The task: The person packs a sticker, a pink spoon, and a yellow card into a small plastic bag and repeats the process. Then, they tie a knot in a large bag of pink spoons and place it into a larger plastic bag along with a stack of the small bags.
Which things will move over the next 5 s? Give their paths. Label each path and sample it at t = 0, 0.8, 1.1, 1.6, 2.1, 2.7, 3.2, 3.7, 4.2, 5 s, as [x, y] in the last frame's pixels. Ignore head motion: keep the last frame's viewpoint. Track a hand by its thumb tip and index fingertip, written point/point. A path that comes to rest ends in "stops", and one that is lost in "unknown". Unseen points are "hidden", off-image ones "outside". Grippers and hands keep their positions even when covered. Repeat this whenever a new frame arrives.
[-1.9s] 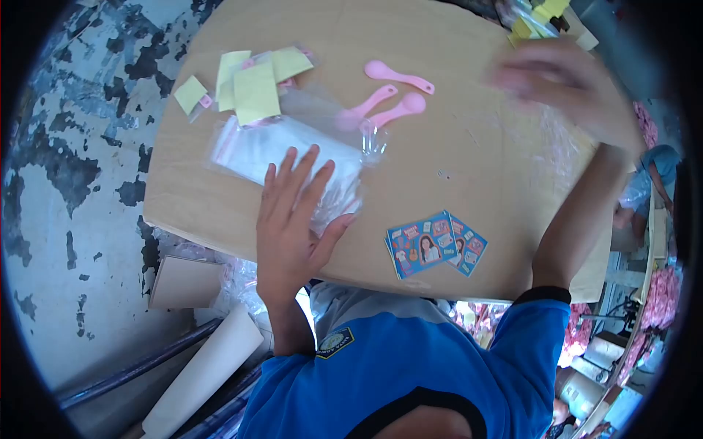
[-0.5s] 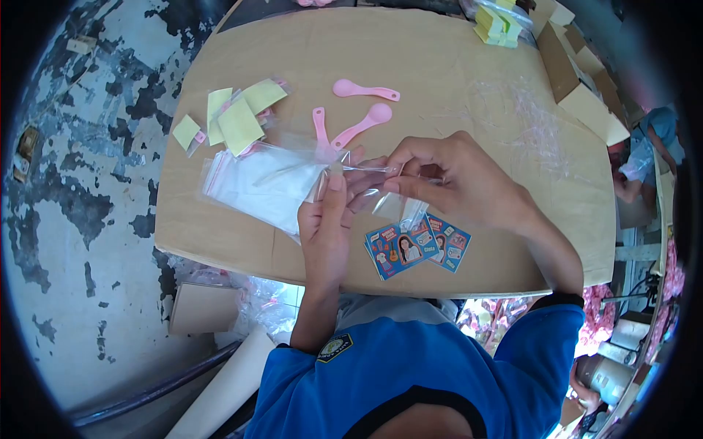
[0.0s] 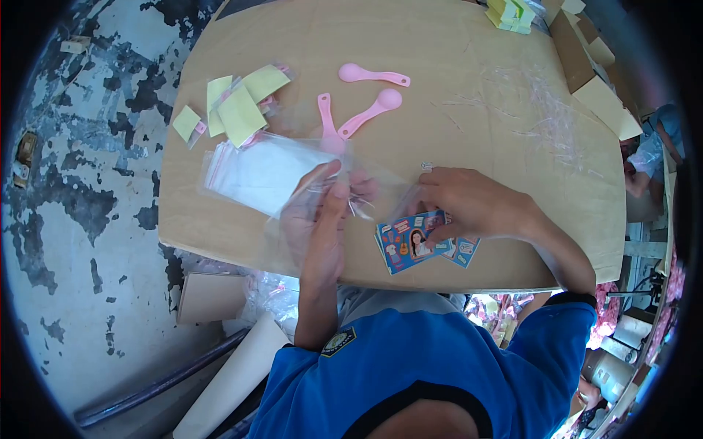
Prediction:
small clear plastic bag: [324, 214] [327, 170] [313, 202] [338, 191] [335, 219] [256, 203] [272, 199] [447, 165] [384, 183] [393, 193]
blue sticker with yellow back: [415, 238] [399, 183] [406, 185] [382, 181] [347, 215] [250, 213] [269, 200] [443, 166] [394, 201] [394, 214]
pink plastic spoon: [371, 112] [371, 112] [371, 112] [371, 112] [371, 112] [379, 86] [320, 180] [434, 175] [377, 161] [390, 167]
left hand: [337, 186]/[328, 158] [336, 177]/[327, 149] [352, 174]/[326, 144] [357, 179]/[345, 149] [364, 236]/[352, 168] [267, 204]/[239, 164] [266, 191]/[266, 148] [420, 227]/[367, 126] [370, 182]/[382, 151] [371, 179]/[361, 122]
right hand: [430, 237]/[421, 211] [416, 182]/[405, 175] [422, 186]/[413, 178] [412, 195]/[402, 187] [377, 207]/[360, 199] [383, 99]/[378, 84] [348, 206]/[342, 161] [470, 152]/[478, 148] [407, 154]/[405, 155] [397, 142]/[387, 121]

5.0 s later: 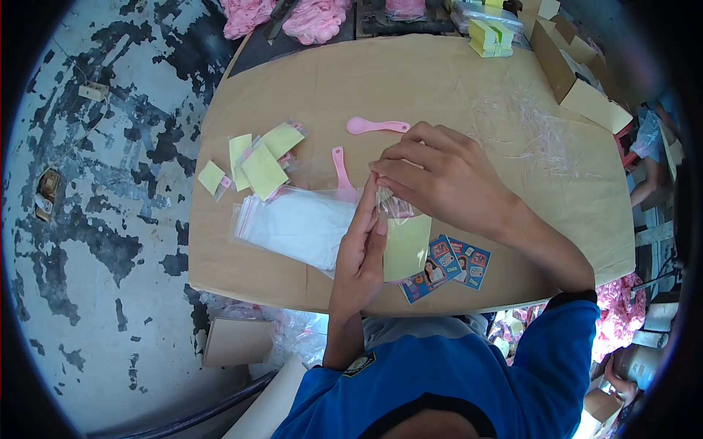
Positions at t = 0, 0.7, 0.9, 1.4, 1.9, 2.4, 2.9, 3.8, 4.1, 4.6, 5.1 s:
small clear plastic bag: [401, 230] [373, 227] [371, 218] [380, 219] [393, 237] [397, 245] [401, 240] [271, 162] stops
blue sticker with yellow back: [404, 248] [381, 239] [379, 235] [392, 238] [398, 246] [400, 251] [405, 246] [271, 158] stops
pink plastic spoon: [398, 209] [367, 210] [368, 208] [369, 205] hidden hidden hidden [279, 211] [271, 191] stops
small clear plastic bag: hidden hidden hidden hidden hidden hidden hidden hidden [313, 213] [352, 176] [321, 244]
left hand: [382, 221]/[369, 173] [344, 212]/[329, 178] [342, 213]/[322, 183] [348, 209]/[356, 187] [367, 220]/[371, 200] [354, 226]/[366, 214] [377, 232]/[357, 243] [255, 185]/[227, 160] [335, 259]/[332, 235] [344, 269]/[338, 247] [350, 217]/[360, 196]
right hand: [400, 187]/[389, 171] [499, 106]/[497, 103] [507, 61]/[489, 51] [383, 215]/[369, 203] [392, 211]/[379, 206] [411, 211]/[385, 221] [416, 203]/[403, 207] [363, 185]/[361, 182] [353, 201]/[351, 199] [380, 152]/[370, 146] [431, 259]/[423, 234]

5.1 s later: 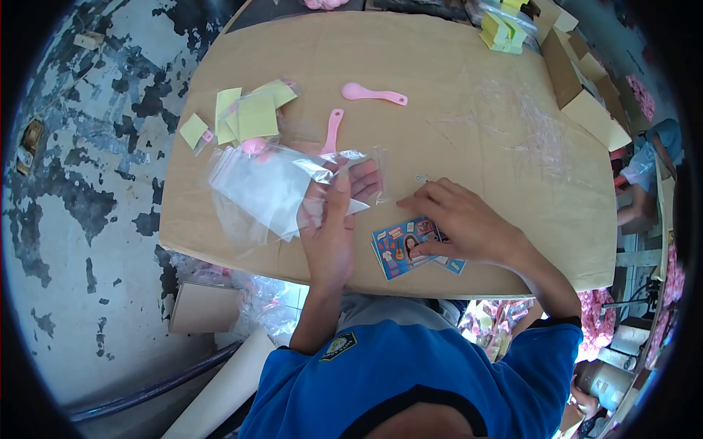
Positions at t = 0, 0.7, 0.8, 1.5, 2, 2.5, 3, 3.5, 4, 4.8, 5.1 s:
small clear plastic bag: [302, 203] [299, 203] [301, 205] [319, 206] [334, 209] [350, 211] [360, 216] [389, 252] [273, 223] [301, 208] [396, 143]
blue sticker with yellow back: [406, 245] [433, 177] [436, 175] [426, 182] [406, 201] [396, 205] [393, 215] [388, 252] [251, 235] [272, 221] [349, 158]
pink plastic spoon: [372, 93] [372, 93] [372, 93] [372, 93] [372, 93] [372, 93] [372, 93] [372, 93] [364, 101] [348, 194] [431, 165]
left hand: [337, 177]/[350, 158] [357, 182]/[360, 169] [360, 182]/[361, 165] [366, 179]/[365, 165] [381, 191]/[390, 173] [371, 190]/[375, 176] [411, 209]/[410, 188] [430, 260]/[428, 218] [304, 234]/[266, 189] [304, 232]/[267, 169] [296, 215]/[316, 157]
right hand: [416, 235]/[411, 207] [450, 177]/[441, 167] [455, 174]/[444, 164] [445, 179]/[435, 171] [430, 201]/[420, 195] [424, 208]/[413, 201] [428, 212]/[416, 201] [414, 234]/[410, 232] [380, 110]/[378, 91] [384, 186]/[375, 183] [463, 144]/[457, 134]

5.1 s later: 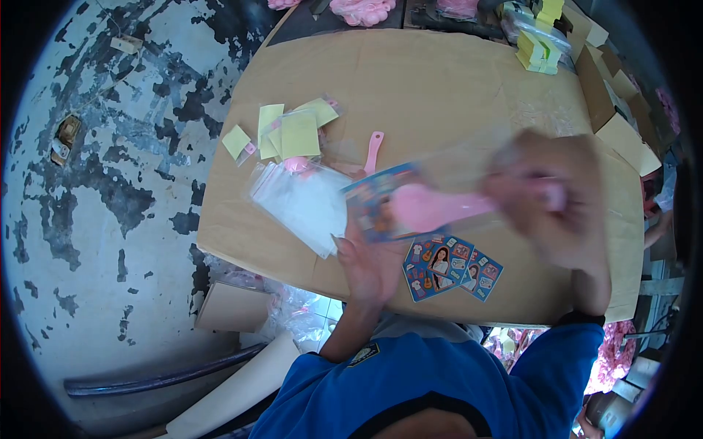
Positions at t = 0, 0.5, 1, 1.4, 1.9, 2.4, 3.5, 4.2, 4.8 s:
small clear plastic bag: [428, 187] [440, 221] [435, 226] [429, 233] [430, 246] [424, 251] [406, 244] [405, 219] [419, 239]
blue sticker with yellow back: [384, 203] [453, 236] [441, 258] [432, 257] [424, 281] [424, 277] [409, 274] [407, 249] [421, 263]
pink plastic spoon: [461, 204] [429, 211] [431, 227] [422, 231] [422, 253] [418, 248] [393, 249] [394, 225] [407, 235]
left hand: [334, 240]/[356, 182] [449, 247]/[440, 203] [415, 213]/[415, 178] [404, 219]/[396, 178] [408, 237]/[410, 193] [398, 235]/[393, 190] [365, 237]/[369, 197] [370, 225]/[380, 203] [387, 226]/[396, 213]
right hand: [489, 192]/[485, 181] [447, 183]/[462, 165] [444, 174]/[443, 155] [431, 196]/[419, 177] [452, 175]/[460, 164] [411, 209]/[411, 192] [565, 280]/[576, 275] [420, 229]/[407, 209] [427, 239]/[412, 224]

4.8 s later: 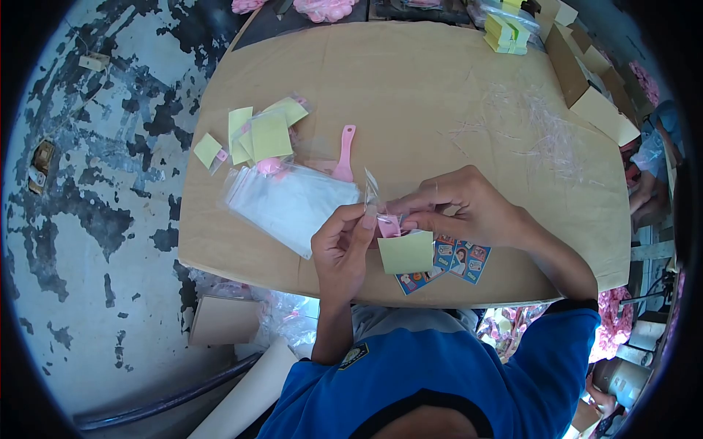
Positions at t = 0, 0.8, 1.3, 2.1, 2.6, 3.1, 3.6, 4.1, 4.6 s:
small clear plastic bag: [402, 228] [407, 257] [415, 261] [285, 113] [306, 134] stops
blue sticker with yellow back: [406, 252] [409, 270] [416, 274] [280, 120] [303, 135] stops
pink plastic spoon: [389, 226] [398, 229] [401, 231] [290, 56] [326, 116] stops
small clear plastic bag: hidden hidden hidden hidden hidden [300, 201] [303, 199] [312, 210] [348, 245]
left hand: [368, 218]/[375, 204] [363, 237]/[382, 237] [380, 249]/[372, 244] [261, 238]/[249, 221] [314, 237]/[311, 222] [311, 235]/[310, 226] [320, 229]/[319, 223] [317, 232]/[316, 227] [335, 312]/[378, 239]
right hand: [410, 227]/[393, 213] [435, 225]/[409, 236] [431, 223]/[412, 235] [293, 115]/[294, 119] [351, 227]/[337, 217] [362, 213]/[350, 202] [368, 210]/[358, 201] [366, 220]/[369, 206] [373, 257]/[378, 246]

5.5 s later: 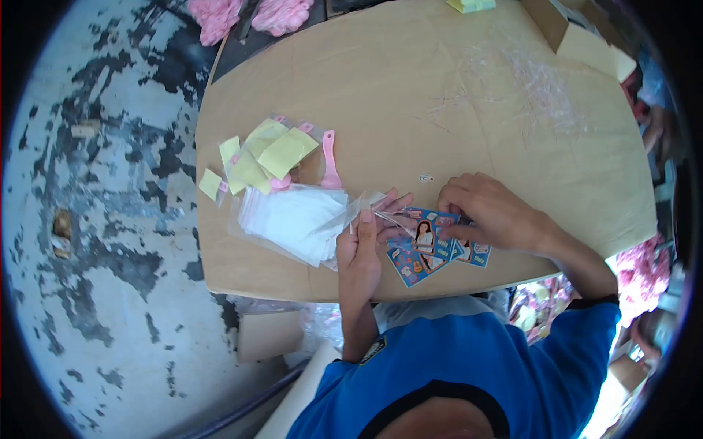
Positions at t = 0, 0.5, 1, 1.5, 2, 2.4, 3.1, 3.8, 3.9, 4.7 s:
small clear plastic bag: [354, 223] [320, 211] [314, 218] [338, 224] [355, 226] [359, 244] [399, 262] [376, 294] [328, 277] [279, 263]
blue sticker with yellow back: [426, 232] [415, 193] [418, 180] [415, 206] [419, 228] [401, 245] [407, 264] [358, 300] [301, 289] [268, 275]
pink plastic spoon: [330, 159] [330, 159] [330, 159] [330, 159] [330, 159] [330, 159] [330, 159] [330, 159] [330, 159] [399, 164]
left hand: [362, 207]/[386, 190] [370, 210]/[339, 174] [349, 210]/[341, 187] [374, 214]/[364, 191] [377, 223]/[400, 200] [363, 241]/[398, 206] [428, 271]/[410, 189] [427, 323]/[391, 280] [373, 303]/[322, 258] [313, 269]/[264, 227]
right hand: [449, 238]/[445, 211] [443, 200]/[441, 197] [445, 190]/[441, 187] [443, 209]/[437, 202] [446, 229]/[440, 217] [437, 239]/[425, 233] [439, 250]/[425, 238] [419, 268]/[415, 265] [397, 234]/[389, 239] [417, 157]/[413, 154]

